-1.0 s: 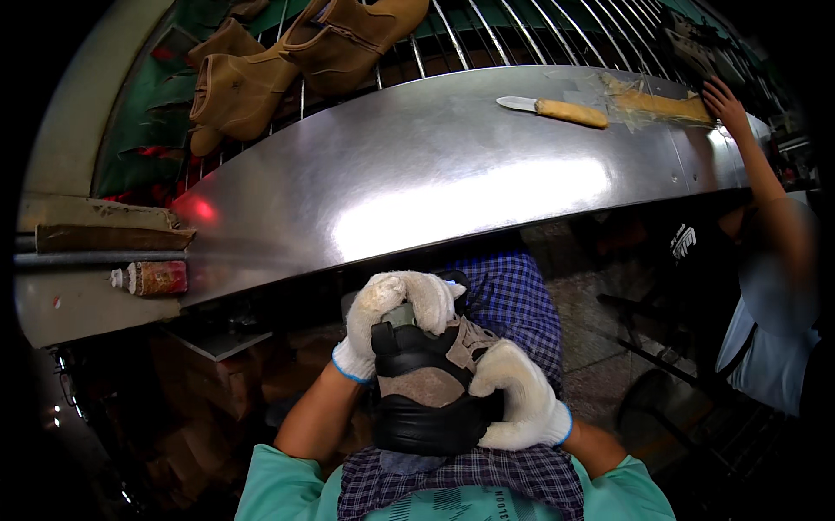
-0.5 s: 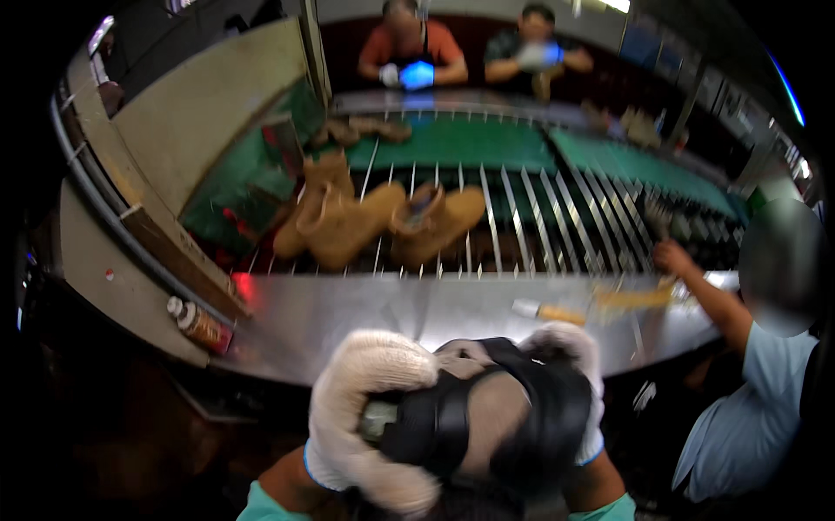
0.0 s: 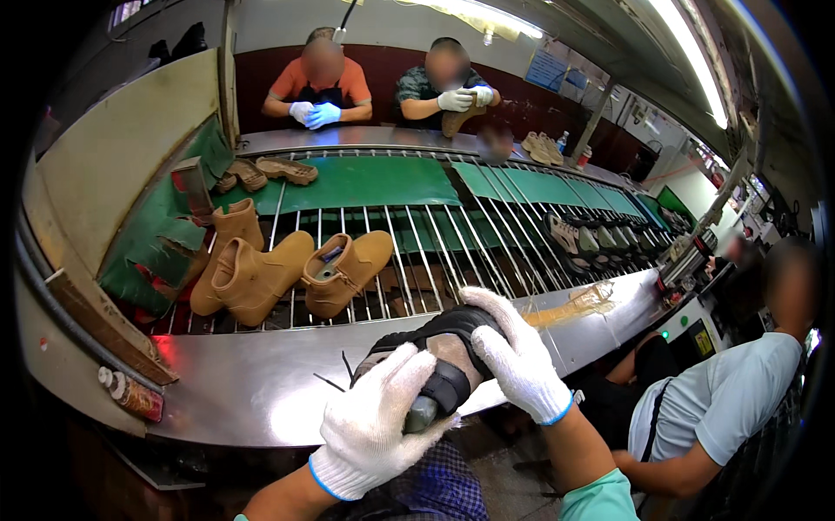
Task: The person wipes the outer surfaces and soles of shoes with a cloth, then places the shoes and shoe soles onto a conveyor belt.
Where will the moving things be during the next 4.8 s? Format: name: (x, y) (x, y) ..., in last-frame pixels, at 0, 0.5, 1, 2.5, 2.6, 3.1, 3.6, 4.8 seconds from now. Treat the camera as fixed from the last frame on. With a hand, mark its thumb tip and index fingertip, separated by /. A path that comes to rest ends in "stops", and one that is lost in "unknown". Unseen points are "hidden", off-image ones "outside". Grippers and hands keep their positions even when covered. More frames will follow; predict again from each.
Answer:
black and brown hiking shoe: (428, 365) (419, 383) (398, 411) (330, 398) (245, 347) (298, 392) (329, 375) (296, 403)
wooden-handled knife: (460, 343) (460, 343) (460, 343) hidden (433, 346) (402, 351) (314, 401) hidden
left hand: (446, 419)/(424, 357) (452, 447)/(462, 401) (447, 481)/(461, 462) (352, 452)/(346, 430) (257, 382)/(233, 349) (305, 433)/(265, 412) (332, 398)/(316, 341) (295, 441)/(251, 412)
right hand: (469, 336)/(466, 293) (494, 361)/(488, 336) (467, 421)/(481, 394) (381, 343)/(396, 337) (439, 344)/(445, 328) (428, 358)/(427, 339) (333, 411)/(355, 403) (385, 365)/(359, 321)

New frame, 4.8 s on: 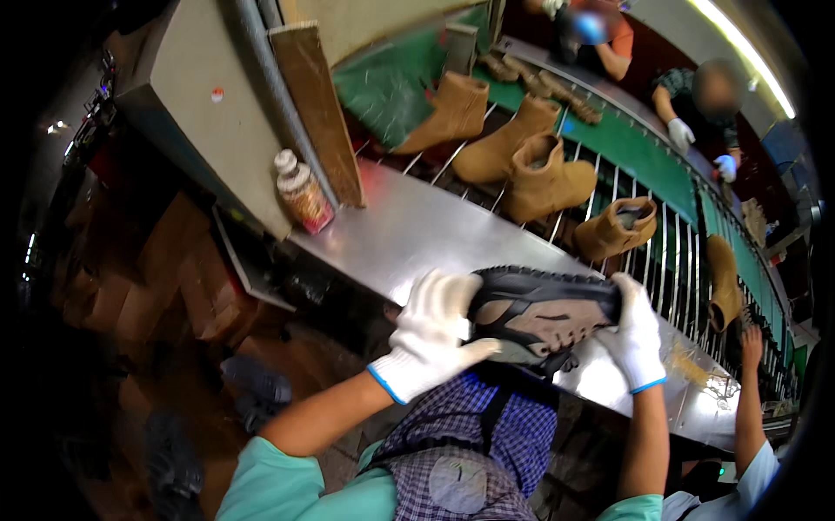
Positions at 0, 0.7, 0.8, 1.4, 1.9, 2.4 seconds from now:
black and brown hiking shoe: (538, 317) (644, 278) (642, 278) (676, 328) (723, 269) (697, 198)
left hand: (498, 349)/(478, 296) (635, 299)/(619, 215) (636, 294)/(620, 214) (635, 390)/(670, 330) (453, 186)/(443, 153) (515, 89)/(506, 79)
right hand: (604, 331)/(621, 280) (670, 237)/(665, 219) (661, 241)/(666, 222) (590, 353)/(613, 339) (698, 273)/(724, 268) (562, 133)/(567, 113)

